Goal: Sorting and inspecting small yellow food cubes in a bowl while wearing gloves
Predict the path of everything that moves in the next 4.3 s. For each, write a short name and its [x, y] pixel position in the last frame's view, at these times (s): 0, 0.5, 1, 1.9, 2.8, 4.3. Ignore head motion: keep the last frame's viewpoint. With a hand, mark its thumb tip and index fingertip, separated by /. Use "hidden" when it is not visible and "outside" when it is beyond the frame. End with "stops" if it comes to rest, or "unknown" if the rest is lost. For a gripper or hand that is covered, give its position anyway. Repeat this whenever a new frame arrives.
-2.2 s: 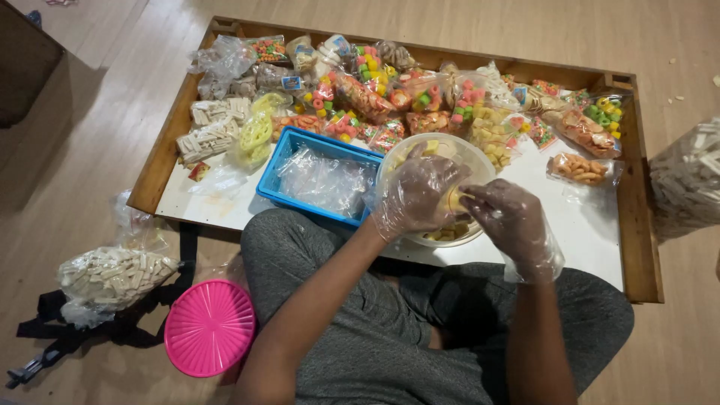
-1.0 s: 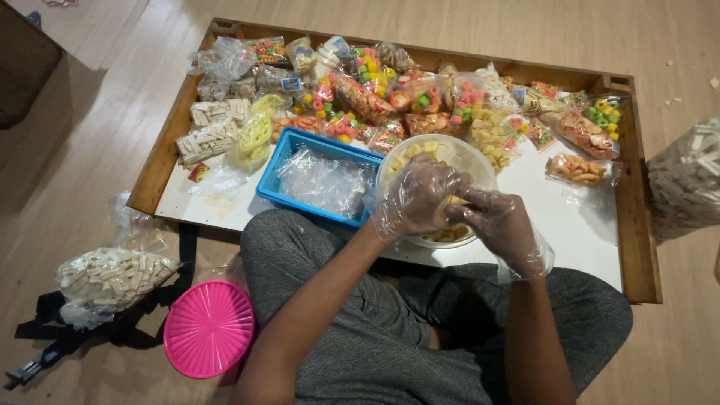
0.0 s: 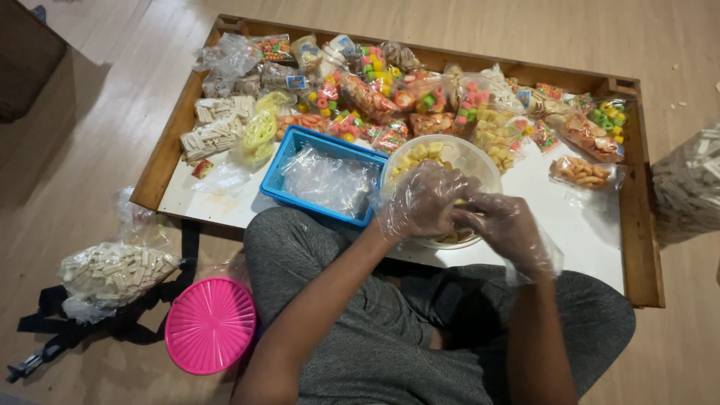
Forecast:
small clear plastic bag with yellow cubes: [457, 201] [446, 176] [459, 167] [453, 194] [451, 190] [445, 180]
left hand: [470, 209]/[470, 196] [449, 168]/[450, 144] [431, 165]/[436, 175] [437, 159]/[436, 174] [433, 155]/[439, 153] [469, 199]/[458, 158]
right hand: [450, 218]/[454, 210] [530, 216]/[537, 178] [498, 204]/[514, 167] [494, 235]/[492, 208] [498, 234]/[499, 205] [488, 185]/[479, 180]

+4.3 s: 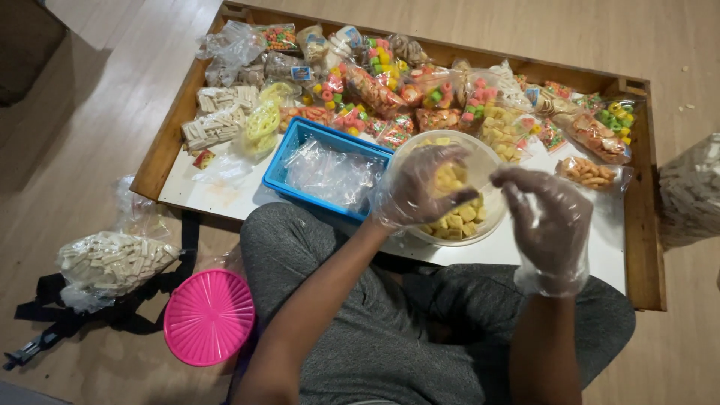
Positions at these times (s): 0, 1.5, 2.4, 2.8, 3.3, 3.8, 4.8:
small clear plastic bag with yellow cubes: [456, 177] [427, 186] [432, 189] [433, 187] [431, 186] stops
left hand: [480, 197]/[470, 155] [440, 151]/[441, 124] [450, 155]/[446, 142] [455, 160]/[450, 146] [455, 156]/[450, 143] [448, 151]/[445, 141] [444, 148]/[442, 145]
right hand: [501, 183]/[492, 178] [432, 209]/[443, 195] [430, 191]/[433, 176] [419, 208]/[431, 198] [422, 204]/[426, 188] [420, 204]/[417, 195] [417, 226]/[433, 214]

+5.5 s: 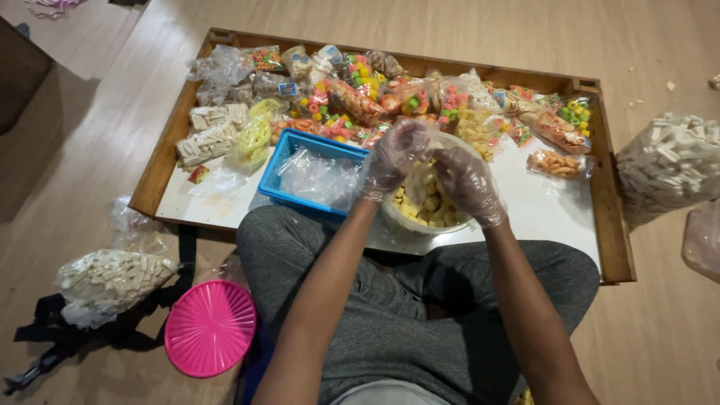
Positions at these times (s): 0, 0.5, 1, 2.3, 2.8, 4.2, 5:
small clear plastic bag with yellow cubes: [419, 174] [440, 158] [442, 159] [432, 157] [443, 155] [428, 158] [431, 158]
left hand: [426, 141]/[423, 123] [446, 151]/[431, 122] [447, 161]/[438, 130] [440, 152]/[427, 130] [445, 157]/[433, 133] stops
right hand: [435, 167]/[431, 155] [452, 159]/[453, 148] [449, 163]/[449, 144] [443, 163]/[445, 148] [466, 143]/[466, 131] [437, 183]/[449, 165] [436, 160]/[438, 150]

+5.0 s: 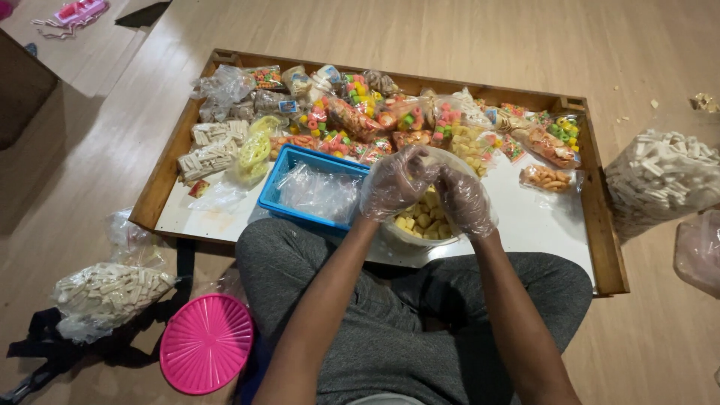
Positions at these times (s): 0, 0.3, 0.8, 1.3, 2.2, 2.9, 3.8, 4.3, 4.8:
left hand: [434, 172]/[428, 153] [431, 173]/[427, 154] [434, 172]/[425, 155] [443, 179]/[433, 159] [446, 187]/[434, 164] [454, 184]/[436, 136] [439, 170]/[429, 138] [433, 171]/[426, 143] [439, 176]/[431, 148]
right hand: [430, 176]/[432, 167] [438, 174]/[437, 151] [445, 161]/[455, 150] [435, 157]/[440, 147] [462, 167]/[460, 161] [443, 160]/[441, 161] [431, 193]/[438, 181] [429, 187]/[434, 177] [472, 149]/[475, 133]

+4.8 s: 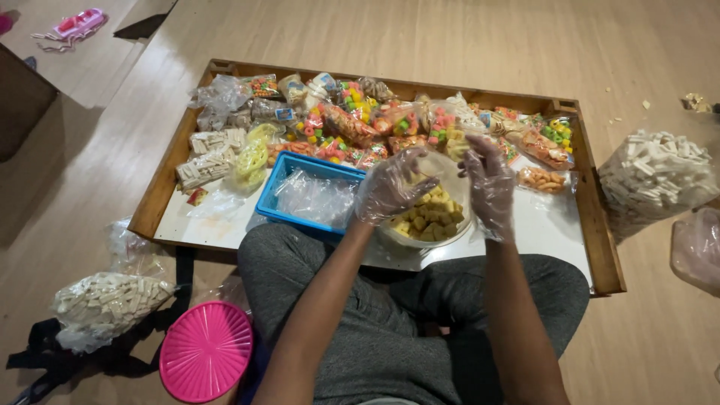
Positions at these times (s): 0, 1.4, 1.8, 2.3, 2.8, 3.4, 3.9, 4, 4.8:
left hand: [433, 179]/[424, 152] [441, 188]/[428, 167] [430, 185]/[419, 171] [443, 192]/[426, 158] [434, 185]/[431, 148] [439, 180]/[427, 149] [437, 180]/[426, 155] stops
right hand: [464, 152]/[466, 136] [455, 174]/[454, 176] [455, 175]/[453, 178] [451, 167]/[448, 166] [426, 173]/[421, 163] [430, 191]/[440, 184] [424, 192]/[432, 179] [423, 192]/[431, 177] [449, 161]/[463, 157]

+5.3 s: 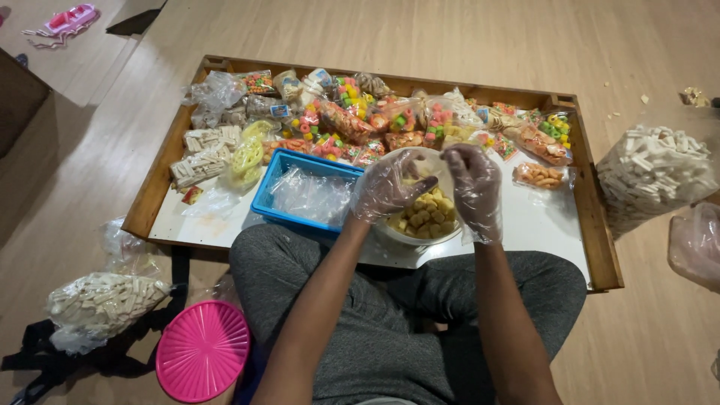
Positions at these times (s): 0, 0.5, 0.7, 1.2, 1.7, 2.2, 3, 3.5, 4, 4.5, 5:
small clear plastic bag with yellow cubes: [426, 173] [411, 177] [411, 176] [410, 175] [415, 175] [425, 168] [434, 174] [429, 178] [424, 172] [426, 172] [416, 169]
left hand: [435, 181]/[426, 155] [427, 169]/[419, 157] [421, 176]/[424, 159] [413, 169]/[428, 165] [423, 173]/[416, 143] [434, 179]/[427, 152] [432, 189]/[425, 176] [418, 203]/[421, 170] [435, 178]/[429, 158] [426, 192]/[426, 169] [442, 188]/[435, 144]
right hand: [449, 151]/[447, 153] [435, 197]/[438, 187] [431, 201]/[439, 204] [421, 204]/[417, 178] [431, 185]/[427, 174] [434, 158]/[441, 144] [464, 161]/[458, 167] [445, 175]/[442, 174] [443, 164]/[440, 159] [443, 163]/[440, 157] [429, 162]/[426, 143]

